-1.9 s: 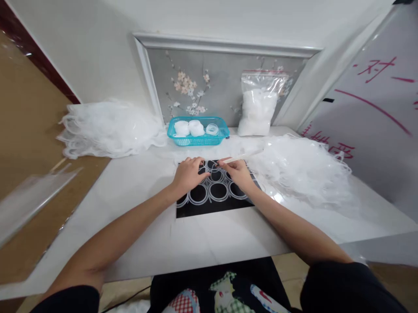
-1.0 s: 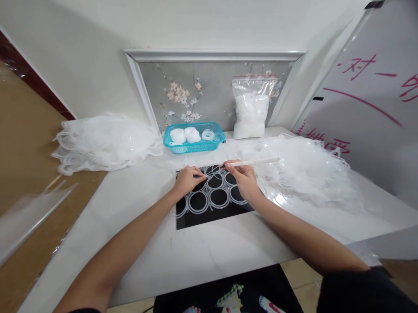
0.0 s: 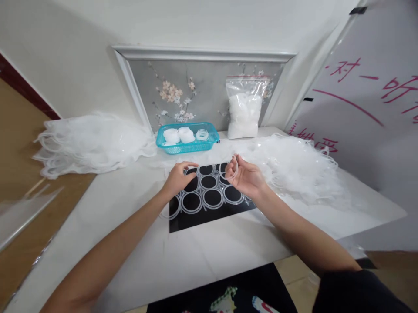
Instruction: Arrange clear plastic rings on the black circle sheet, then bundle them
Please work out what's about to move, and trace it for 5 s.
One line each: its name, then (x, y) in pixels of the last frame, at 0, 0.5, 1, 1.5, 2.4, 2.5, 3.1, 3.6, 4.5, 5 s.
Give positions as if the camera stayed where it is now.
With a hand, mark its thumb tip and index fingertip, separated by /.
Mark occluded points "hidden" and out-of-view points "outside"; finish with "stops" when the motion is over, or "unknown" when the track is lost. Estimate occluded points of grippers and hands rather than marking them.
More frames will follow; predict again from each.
white-handled craft knife: (235, 162) (233, 161) (231, 162) (231, 161) (231, 162) (231, 163) (236, 169) (226, 170) (219, 195) (242, 171)
bunch of clear plastic rings: (231, 170) (227, 175) (225, 177) (226, 176) (227, 177) (227, 178) (234, 179) hidden hidden hidden
left hand: (196, 174)/(200, 168) (219, 186)/(222, 173) (221, 183)/(219, 173) (220, 183)/(219, 173) (220, 189)/(220, 188) (219, 189)/(219, 190) (212, 185)/(217, 179) (208, 199)/(208, 197) (206, 201)/(208, 198) (224, 200)/(222, 187)
right hand: (234, 156)/(234, 159) (233, 161)/(233, 164) (230, 162)/(230, 163) (231, 162)/(230, 165) (229, 163)/(233, 162) (229, 164)/(232, 162) (233, 162)/(228, 166) (211, 182)/(212, 183) (215, 181)/(211, 182) (229, 177)/(227, 179)

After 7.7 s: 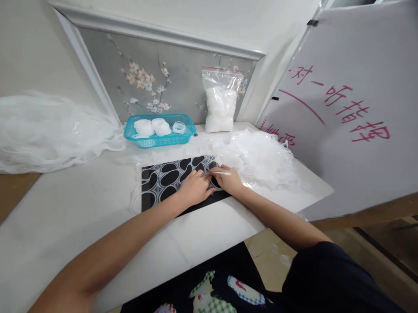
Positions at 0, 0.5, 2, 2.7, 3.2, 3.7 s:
white-handled craft knife: (222, 173) (228, 134) (194, 117) (194, 118) (199, 119) hidden
bunch of clear plastic rings: hidden (215, 146) (175, 149) (174, 149) (181, 145) (197, 136)
left hand: (216, 189)/(210, 179) (199, 157)/(197, 144) (150, 148)/(150, 111) (152, 147)/(148, 108) (158, 143)/(150, 111) (180, 167)/(184, 163)
right hand: (214, 173)/(209, 173) (213, 136)/(211, 139) (181, 121)/(178, 121) (180, 122)/(178, 122) (181, 118)/(183, 116) (192, 114)/(198, 108)

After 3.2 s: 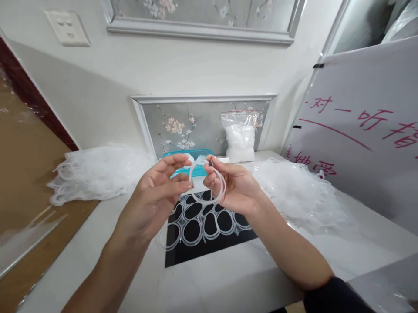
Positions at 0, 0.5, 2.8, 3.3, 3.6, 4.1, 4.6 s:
bunch of clear plastic rings: (207, 183) (220, 176) (217, 181) stops
left hand: (191, 182)/(186, 159) (206, 202)/(209, 200) (205, 203)/(183, 199) (208, 200)/(206, 214) unknown
right hand: (207, 161)/(209, 159) (215, 156)/(220, 155) (214, 161)/(218, 160) (212, 162)/(214, 163) (213, 161)/(214, 163) (214, 160)/(213, 165) (213, 164)/(216, 163)

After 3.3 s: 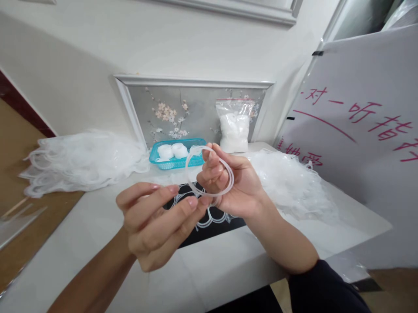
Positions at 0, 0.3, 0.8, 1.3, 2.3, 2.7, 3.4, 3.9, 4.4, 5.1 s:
white-handled craft knife: hidden hidden hidden hidden (238, 178) (277, 191) (280, 218) (188, 209) (184, 209) (188, 223)
bunch of clear plastic rings: (210, 171) (209, 170) (209, 171) (210, 171) (232, 179) (275, 205) (277, 228) hidden hidden (185, 217)
right hand: (205, 150)/(206, 150) (206, 149)/(206, 150) (206, 148)/(205, 153) (205, 152)/(208, 151) (236, 171)/(235, 171) (280, 183)/(282, 186) (282, 203)/(280, 204) (167, 235)/(168, 234) (166, 232)/(168, 235) (171, 238)/(167, 244)

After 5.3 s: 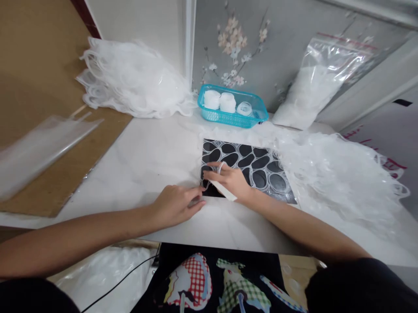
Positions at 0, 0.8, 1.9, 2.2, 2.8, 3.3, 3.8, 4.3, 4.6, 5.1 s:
white-handled craft knife: (221, 188) (260, 166) (251, 186) (281, 136) (294, 170) (270, 175) (269, 174) (269, 181) (269, 183) (367, 125)
bunch of clear plastic rings: (221, 167) (258, 167) hidden hidden (289, 171) (280, 173) (271, 176) (264, 178) (262, 178) (317, 140)
left hand: (203, 201)/(203, 195) (220, 205)/(213, 199) (219, 201)/(217, 193) (218, 199)/(216, 197) (233, 202)/(224, 197) (239, 205)/(233, 196) (239, 205)/(231, 196) (239, 204)/(233, 196) (239, 203)/(232, 196) (236, 199)/(231, 191)
right hand: (211, 173)/(204, 174) (272, 144)/(261, 153) (229, 187)/(219, 190) (254, 142)/(247, 142) (303, 150)/(307, 153) (246, 180)/(241, 180) (245, 179)/(242, 181) (245, 182)/(239, 183) (246, 183)/(239, 183) (319, 118)/(315, 122)

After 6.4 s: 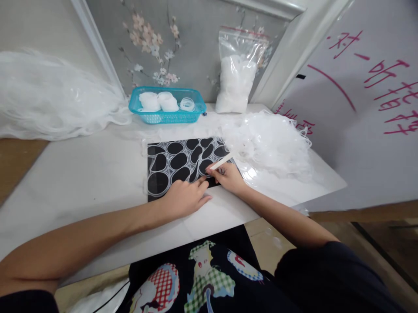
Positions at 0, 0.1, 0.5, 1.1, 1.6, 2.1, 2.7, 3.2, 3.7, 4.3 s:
white-handled craft knife: (221, 162) (221, 162) (225, 164) (308, 114) (263, 146) (236, 158) (239, 169) (286, 99) (315, 38) (403, 14)
clear molded sheet of plastic rings: (187, 163) (187, 163) (187, 163) (187, 163) (187, 163) (187, 163) (187, 163) (187, 163) (188, 163) (218, 115)
bunch of clear plastic rings: hidden hidden hidden (270, 128) (246, 166) hidden hidden (254, 120) (282, 92) (319, 83)
left hand: (209, 197)/(203, 187) (209, 196)/(203, 187) (210, 194)/(203, 187) (207, 195)/(202, 188) (225, 190)/(218, 181) (227, 187)/(219, 178) (226, 187)/(221, 179) (214, 164)/(206, 156) (185, 149)/(183, 142) (220, 69)/(218, 71)
right hand: (207, 170)/(206, 172) (207, 171)/(206, 172) (209, 171)/(205, 173) (270, 110)/(267, 113) (241, 153)/(239, 154) (226, 162)/(224, 167) (226, 167)/(220, 169) (257, 93)/(248, 99) (321, 41)/(296, 35) (408, 15)/outside

